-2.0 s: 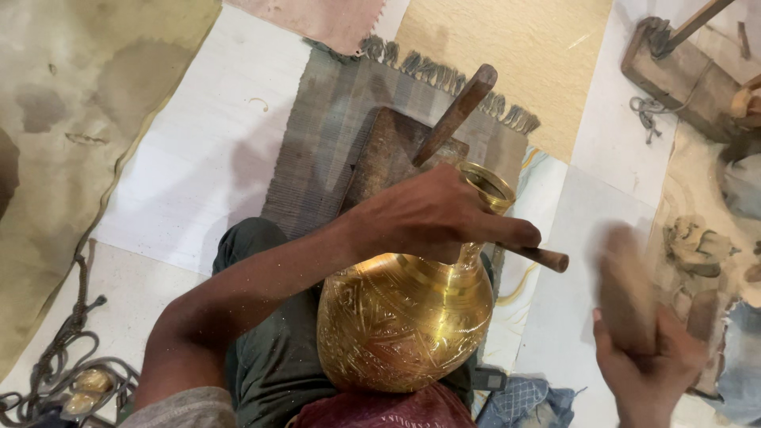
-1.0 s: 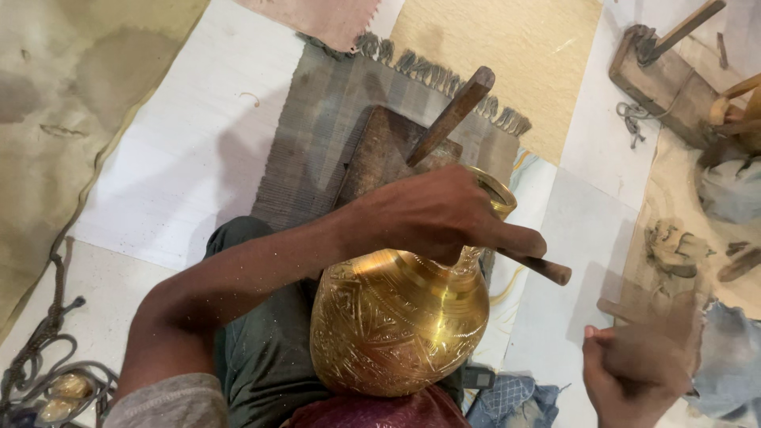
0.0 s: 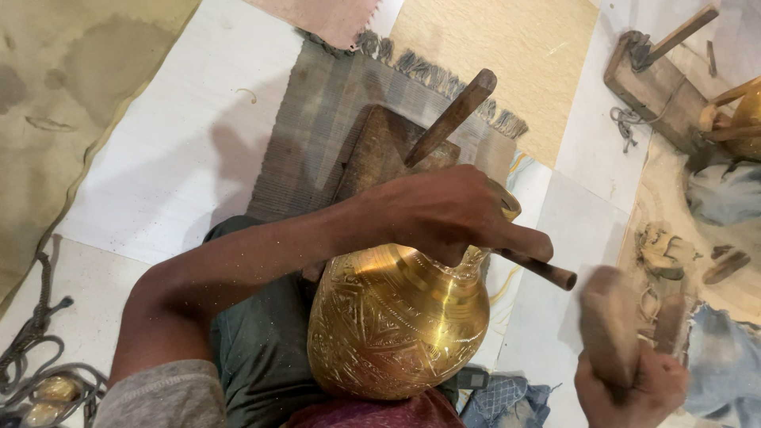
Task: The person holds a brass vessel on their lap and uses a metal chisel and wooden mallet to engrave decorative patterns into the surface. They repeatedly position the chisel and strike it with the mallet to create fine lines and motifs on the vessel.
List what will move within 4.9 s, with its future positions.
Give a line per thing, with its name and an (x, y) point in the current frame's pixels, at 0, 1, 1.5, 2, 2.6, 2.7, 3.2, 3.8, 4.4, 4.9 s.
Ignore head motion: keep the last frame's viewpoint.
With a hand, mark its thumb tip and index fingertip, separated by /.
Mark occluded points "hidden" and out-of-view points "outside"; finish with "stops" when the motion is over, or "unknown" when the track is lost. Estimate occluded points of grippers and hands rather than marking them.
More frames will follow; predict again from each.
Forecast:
metal chisel: (529, 264) (532, 264) (536, 266) (531, 267) (535, 281) (535, 282) (532, 291) (533, 298) (535, 297) (541, 300)
long wooden mallet stick: (610, 327) (677, 388) (629, 335) (672, 393) (687, 404) (636, 356) (661, 419) (645, 420) (656, 419) (679, 421)
left hand: (489, 232)/(546, 253) (499, 234)/(565, 255) (487, 232)/(559, 254) (504, 241)/(564, 257) (490, 235)/(557, 270) (492, 232)/(556, 269) (497, 243)/(552, 287) (499, 255)/(545, 290) (508, 257)/(544, 295) (512, 255)/(557, 299)
right hand: (590, 347)/(603, 348) (604, 338)/(618, 346) (602, 356)/(609, 364) (610, 351)/(629, 362) (597, 359)/(607, 368) (595, 363)/(602, 376) (611, 366)/(613, 381) (613, 379)/(629, 390) (616, 371)/(617, 382) (619, 405)/(624, 413)

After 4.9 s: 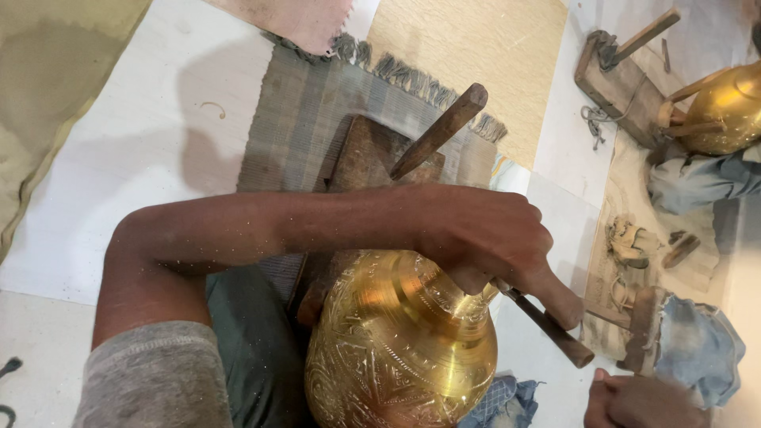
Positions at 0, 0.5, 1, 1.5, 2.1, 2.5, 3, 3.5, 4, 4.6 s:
metal chisel: (543, 322) (547, 321) (548, 314) (551, 313) (548, 287) (466, 235) (452, 243) (446, 241) (441, 252) (443, 240)
long wooden mallet stick: (654, 404) (658, 401) (671, 411) (688, 403) (626, 374) (540, 309) (529, 270) (516, 192) (457, 209) (438, 153)
left hand: (510, 274)/(561, 323) (509, 270)/(571, 323) (501, 265)/(583, 313) (502, 261)/(583, 306) (522, 261)/(562, 279) (458, 267)/(475, 221) (429, 246)/(456, 240) (439, 240)/(449, 234) (441, 242)/(448, 243) (432, 237)/(453, 228)
right hand: (601, 393)/(604, 400) (606, 391)/(617, 401) (638, 375)/(639, 388) (657, 380)/(664, 381) (626, 376)/(648, 375) (515, 343)/(517, 319) (484, 338)/(494, 324) (559, 305)/(560, 259) (596, 290)/(589, 260) (580, 282)/(574, 245)

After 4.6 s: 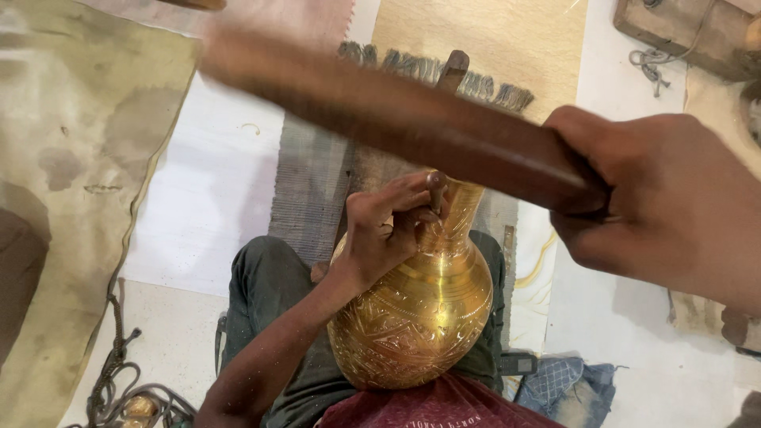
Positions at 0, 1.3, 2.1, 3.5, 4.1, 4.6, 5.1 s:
engraved brass vase: (414, 289) (415, 290) (414, 290) (398, 283) (400, 288) (394, 298) (388, 297)
metal chisel: (436, 202) (441, 205) (441, 207) (295, 190) (403, 201) hidden hidden
long wooden mallet stick: (410, 119) (433, 146) (431, 153) (504, 250) (470, 225) (419, 196) (394, 188)
left hand: (427, 201)/(442, 188) (429, 200)/(441, 183) (424, 200)/(440, 196) (326, 212)/(304, 176) (387, 209)/(414, 175) (374, 212)/(378, 169) (370, 208)/(368, 199)
right hand: (573, 220)/(563, 184) (575, 233)/(573, 191) (572, 228)/(576, 195) (473, 297)/(481, 291) (473, 287)/(488, 275) (540, 273)/(556, 242) (523, 241)/(542, 217)

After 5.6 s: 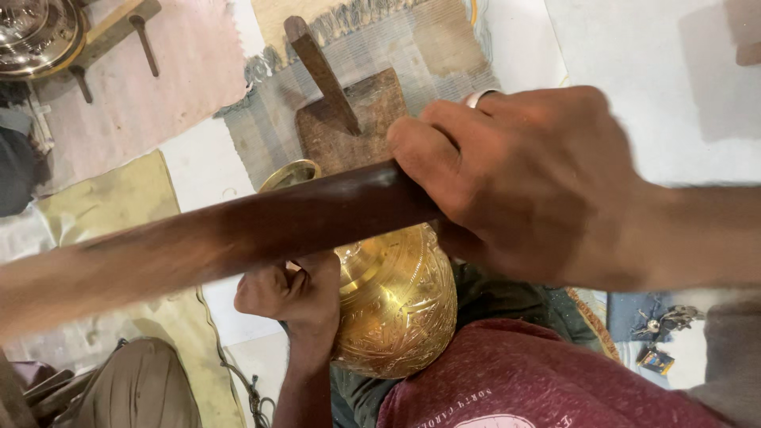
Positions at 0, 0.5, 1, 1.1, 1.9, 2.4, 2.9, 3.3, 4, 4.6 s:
long wooden mallet stick: (226, 244) (214, 253) (234, 246) (210, 256) (218, 295) (218, 269) (214, 261) (213, 255) (252, 234) (211, 251)
left hand: (294, 241)/(291, 258) (305, 232)/(290, 232) (300, 233)/(297, 240) (308, 239)/(293, 245) (323, 235)/(272, 220) (315, 233)/(285, 228) (315, 237)/(291, 231) (300, 239)/(298, 238) (307, 241)/(305, 237) (319, 246)/(312, 237)
right hand: (411, 184)/(414, 160) (400, 184)/(388, 158) (416, 197)/(407, 151) (412, 198)/(406, 158) (397, 198)/(389, 167) (414, 210)/(411, 164) (418, 208)/(416, 175) (425, 203)/(410, 166) (417, 211)/(428, 170) (406, 190)/(396, 175)

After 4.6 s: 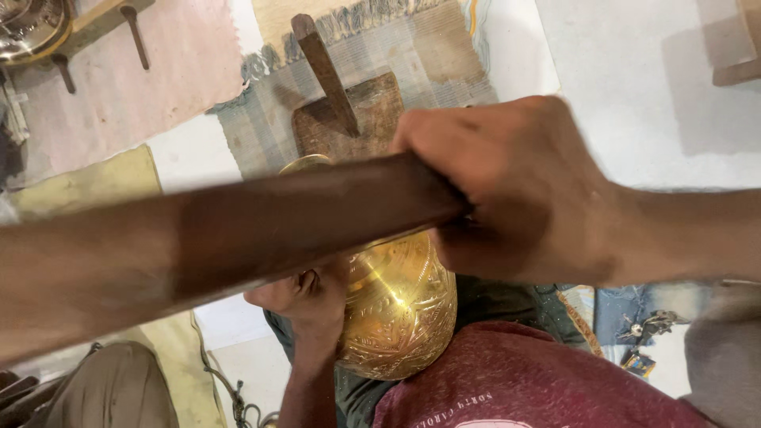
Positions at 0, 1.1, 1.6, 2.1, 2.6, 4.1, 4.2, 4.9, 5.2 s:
long wooden mallet stick: (220, 244) (223, 226) (221, 189) (219, 160) (227, 189) (221, 210) (273, 199) (218, 190) (282, 190)
left hand: (319, 246)/(312, 236) (316, 241)/(313, 216) (319, 243)/(310, 204) (317, 246)/(304, 202) (310, 243)/(286, 217) (324, 250)/(315, 221) (322, 246)/(323, 220) (326, 252)/(320, 215) (315, 226)/(327, 210)
right hand: (418, 188)/(411, 172) (440, 192)/(442, 163) (447, 184)/(440, 159) (440, 181)/(438, 160) (447, 186)/(448, 161) (421, 195)/(422, 168) (439, 185)/(448, 165) (446, 178)/(439, 158) (479, 189)/(471, 167)

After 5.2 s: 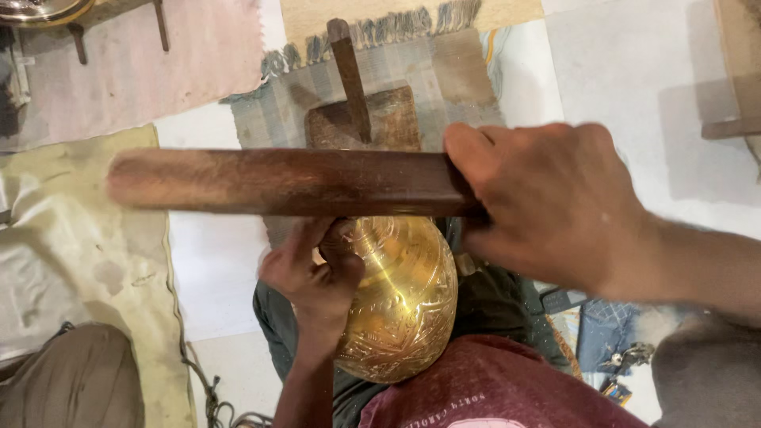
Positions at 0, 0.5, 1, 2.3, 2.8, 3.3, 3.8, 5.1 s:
metal chisel: hidden (326, 206) (339, 212) hidden hidden hidden hidden (422, 202)
long wooden mallet stick: (297, 182) (501, 173) (368, 147) (288, 195) (258, 192) (285, 194) (234, 133) (523, 191)
left hand: (323, 222)/(339, 207) (336, 219)/(313, 187) (337, 231)/(331, 198) (333, 236)/(337, 216) (335, 235)/(341, 209) (342, 237)/(343, 208) (346, 240)/(348, 207) (388, 217)/(405, 191)
right hand: (489, 204)/(485, 182) (489, 250)/(500, 229) (498, 239)/(494, 194) (499, 223)/(475, 195) (504, 212)/(482, 185) (478, 208)/(465, 185) (489, 202)/(470, 177) (518, 249)/(535, 232)

